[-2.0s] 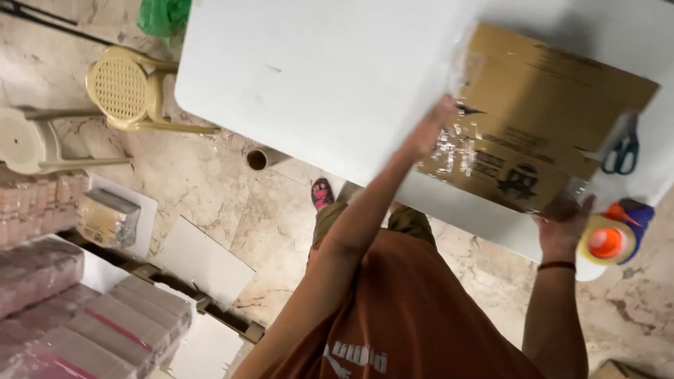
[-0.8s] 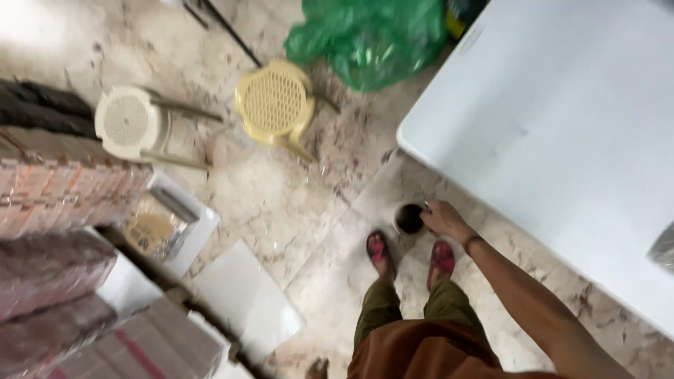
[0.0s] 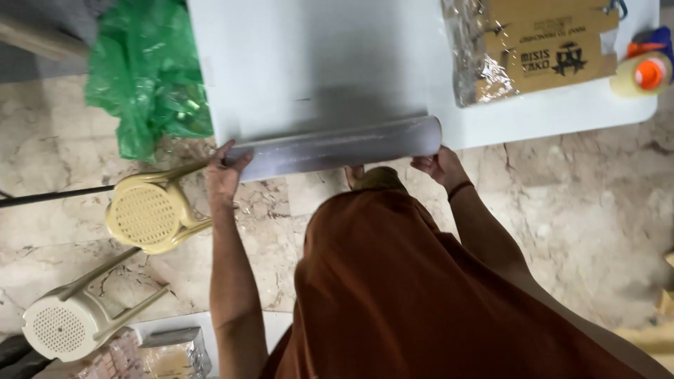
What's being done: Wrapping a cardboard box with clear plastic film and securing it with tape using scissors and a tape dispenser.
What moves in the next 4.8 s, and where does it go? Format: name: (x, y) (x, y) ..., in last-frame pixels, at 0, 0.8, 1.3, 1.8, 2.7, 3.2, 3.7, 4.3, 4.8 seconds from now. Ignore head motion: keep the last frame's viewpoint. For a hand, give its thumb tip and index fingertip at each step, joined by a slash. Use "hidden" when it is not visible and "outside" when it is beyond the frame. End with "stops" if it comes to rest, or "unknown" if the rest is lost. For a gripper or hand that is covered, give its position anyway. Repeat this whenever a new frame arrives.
roll of clear plastic film: (335, 148) (329, 136) (327, 127) outside outside outside (294, 43) (316, 164) (321, 198)
left hand: (251, 153)/(231, 140) (244, 136)/(244, 135) (229, 109)/(232, 116) outside outside outside outside (166, 251)/(175, 244) (271, 305)/(272, 298)
right hand: (427, 145)/(420, 144) (418, 116)/(415, 113) (417, 95)/(426, 97) outside outside outside outside (521, 196)/(526, 201) (433, 295)/(431, 288)

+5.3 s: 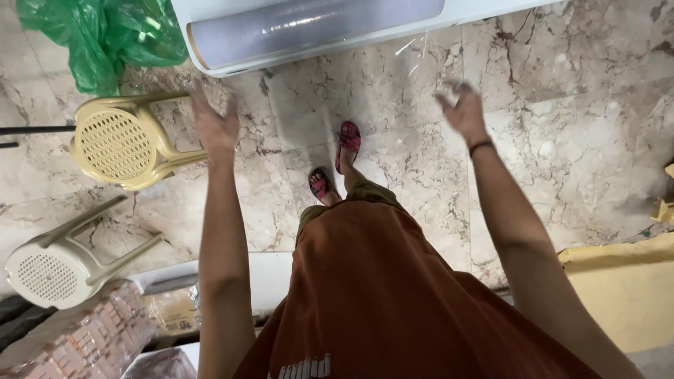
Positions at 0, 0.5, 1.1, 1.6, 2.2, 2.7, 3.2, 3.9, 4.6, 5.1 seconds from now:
roll of clear plastic film: (316, 22) outside outside outside outside outside outside outside outside hidden
left hand: (233, 97)/(195, 80) (211, 29)/(193, 32) outside outside outside outside outside outside outside unknown
right hand: (431, 95)/(446, 86) outside outside outside outside outside unknown

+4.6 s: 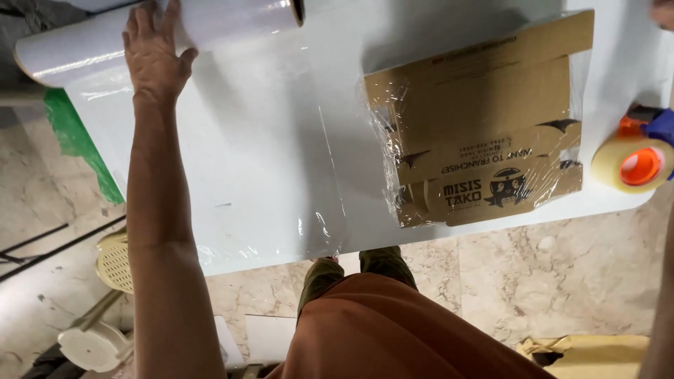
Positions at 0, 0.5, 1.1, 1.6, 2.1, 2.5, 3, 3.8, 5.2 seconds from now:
roll of clear plastic film: (160, 32) hidden hidden hidden hidden hidden hidden (200, 178) (210, 144)

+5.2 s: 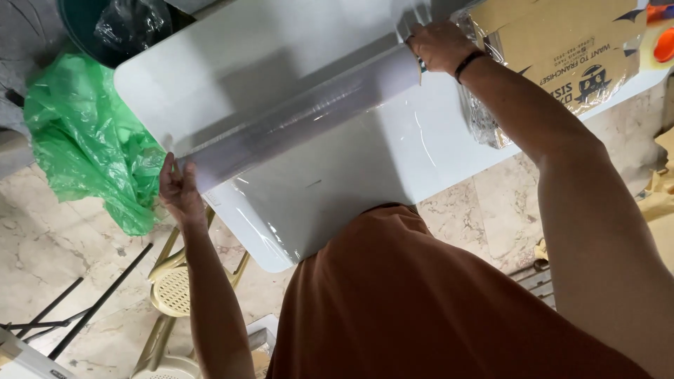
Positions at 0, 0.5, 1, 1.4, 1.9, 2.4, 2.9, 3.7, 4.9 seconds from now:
roll of clear plastic film: (300, 118) (280, 78) (255, 42) (251, 40) (242, 29) (255, 39) stops
teal-handled scissors: (421, 63) (403, 70) (403, 70) (395, 72) (381, 12) outside outside stops
left hand: (189, 164)/(173, 155) (160, 128)/(133, 111) (161, 83)/(89, 59) (252, 71)/(234, 22) (246, 57)/outside (253, 91)/(212, 41) (318, 273)/(310, 252) (310, 278)/(307, 253) (484, 167)/(483, 158)
right hand: (431, 51)/(416, 50) (391, 15)/outside unknown

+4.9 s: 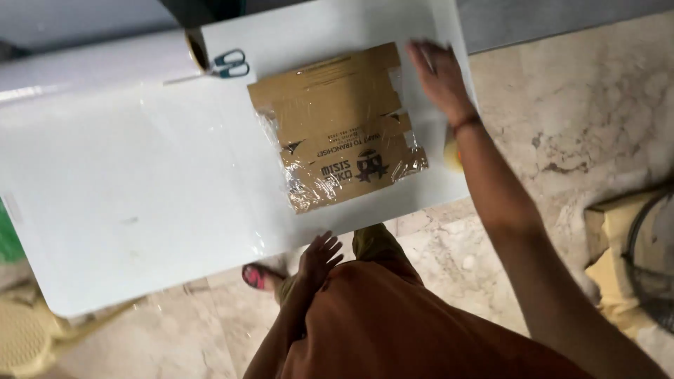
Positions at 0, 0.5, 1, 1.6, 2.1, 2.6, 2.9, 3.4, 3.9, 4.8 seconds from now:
film-wrapped bundle of flat cardboard boxes: (337, 126) (347, 132) (359, 152) (353, 177) (358, 190) (242, 203) (183, 195) (172, 188) (176, 174) (176, 174)
left hand: (318, 240)/(327, 234) (319, 209)/(329, 202) (287, 179)/(301, 179) (269, 164)/(276, 165) (265, 194)/(282, 197) (101, 236)/(125, 225) outside/(33, 206) (33, 200)/(52, 194) (56, 312)/(5, 316) (127, 307)/(124, 303)
right hand: (408, 54)/(405, 58) (301, 63)/(322, 68) (394, 106)/(398, 118) (414, 177)/(402, 184) (409, 192)/(397, 200) (289, 186)/(288, 196) (228, 169)/(230, 181) (199, 164)/(195, 175) (237, 260)/(262, 259) (267, 268)/(273, 266)

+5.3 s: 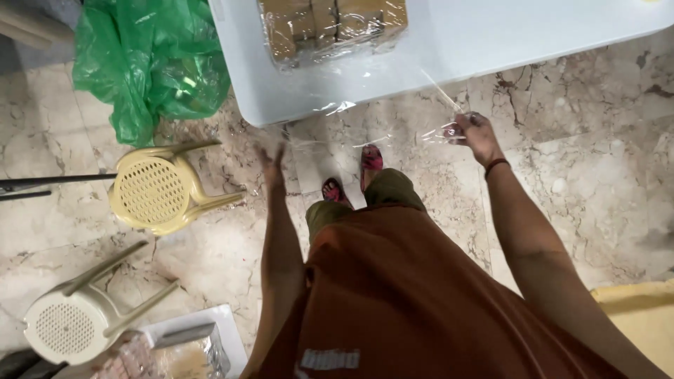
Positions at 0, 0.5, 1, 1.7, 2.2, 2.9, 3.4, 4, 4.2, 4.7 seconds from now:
left hand: (283, 140)/(254, 142) (290, 163)/(297, 164) (281, 160)/(286, 171) outside/(235, 0) (264, 50)/(232, 15) (271, 87)/(271, 80) (261, 53)/(259, 51) outside outside (405, 23)/(394, 29)
right hand: (456, 116)/(452, 123) (449, 121)/(451, 121) (471, 114)/(473, 100) outside outside (276, 70)/(282, 50) (264, 38)/(273, 32) outside (444, 7)/outside (435, 21)/(433, 24)

